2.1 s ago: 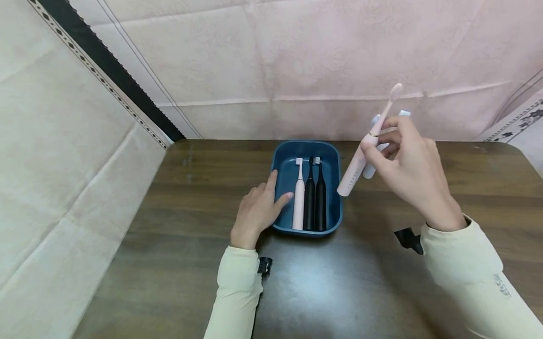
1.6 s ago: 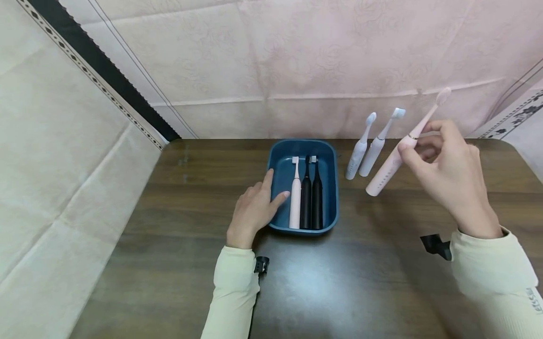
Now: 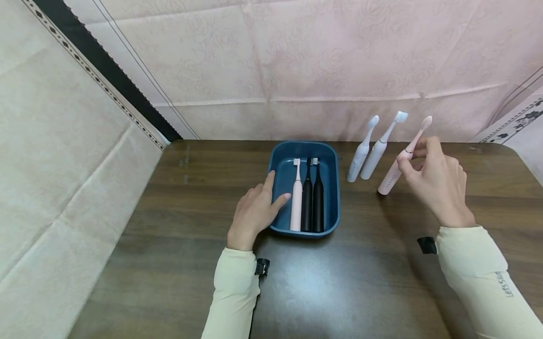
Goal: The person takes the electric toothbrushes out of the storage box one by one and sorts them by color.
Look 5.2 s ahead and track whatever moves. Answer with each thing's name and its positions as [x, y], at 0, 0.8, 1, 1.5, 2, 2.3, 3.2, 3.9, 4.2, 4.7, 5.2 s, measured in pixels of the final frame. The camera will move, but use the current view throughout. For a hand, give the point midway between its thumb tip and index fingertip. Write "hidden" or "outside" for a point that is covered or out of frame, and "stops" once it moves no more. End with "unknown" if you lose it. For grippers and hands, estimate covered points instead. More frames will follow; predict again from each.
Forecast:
right hand: [408, 150] [404, 152] [404, 152] [401, 155] [400, 157] [400, 159] [398, 161] [403, 165] [409, 170] [387, 165] [339, 154]

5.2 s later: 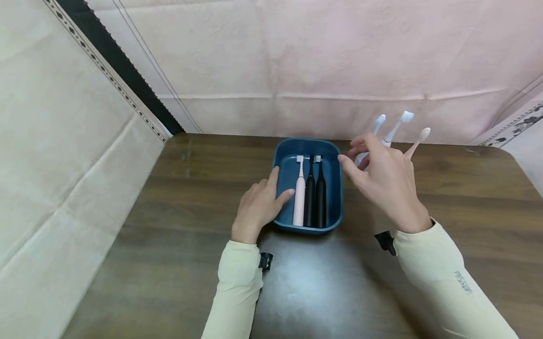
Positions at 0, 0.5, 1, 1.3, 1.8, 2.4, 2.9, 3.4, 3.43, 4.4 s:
pink electric toothbrush with wide head: [300, 190] [300, 190] [300, 190] [300, 190] [300, 190] [296, 193] [295, 192] [296, 192] [296, 192] [296, 178]
right hand: [345, 151] [306, 140] [294, 144] [292, 145] [292, 161] [294, 180] [293, 185] [294, 184] [294, 185] [293, 166]

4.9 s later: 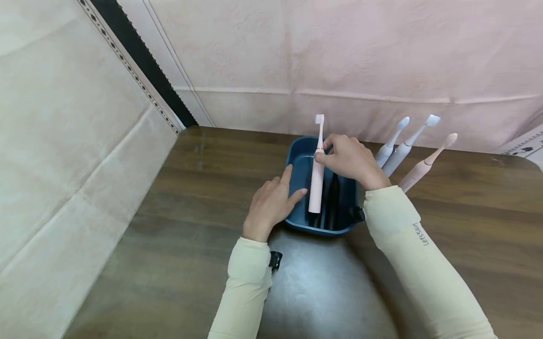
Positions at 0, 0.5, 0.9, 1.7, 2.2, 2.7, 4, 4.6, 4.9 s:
pink electric toothbrush with wide head: [318, 167] [330, 150] [343, 144] [372, 141] [404, 143] [442, 151] [479, 154] [463, 158] [457, 160]
right hand: [317, 154] [330, 138] [346, 132] [376, 130] [409, 133] [450, 143] [491, 144] [470, 150] [465, 153]

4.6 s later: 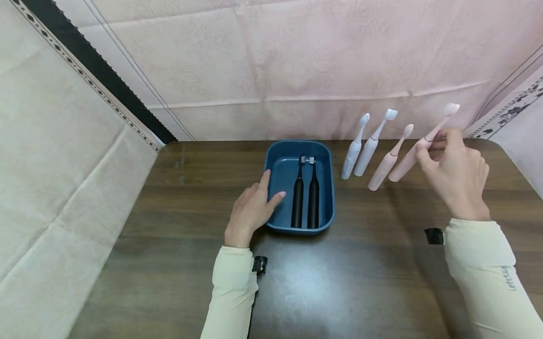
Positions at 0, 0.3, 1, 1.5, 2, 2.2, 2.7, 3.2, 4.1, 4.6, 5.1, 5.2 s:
pink electric toothbrush with wide head: [420, 148] [416, 150] [413, 153] stops
right hand: [428, 140] [425, 143] [419, 146] [416, 149] [416, 150] [416, 151] [419, 152] [422, 166] [381, 165] [326, 142] [319, 143] [317, 142]

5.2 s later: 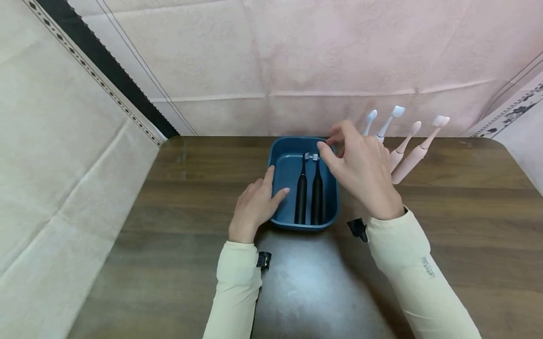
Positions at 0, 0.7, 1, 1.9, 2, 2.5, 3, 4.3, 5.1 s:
black electric toothbrush: [301, 188] [301, 188] [301, 188] [301, 188] [301, 188] [302, 191] [302, 191] [299, 170] [312, 151]
right hand: [324, 138] [303, 141] [297, 146] [293, 160] [294, 166] [297, 177] [299, 183] [296, 154] [311, 137]

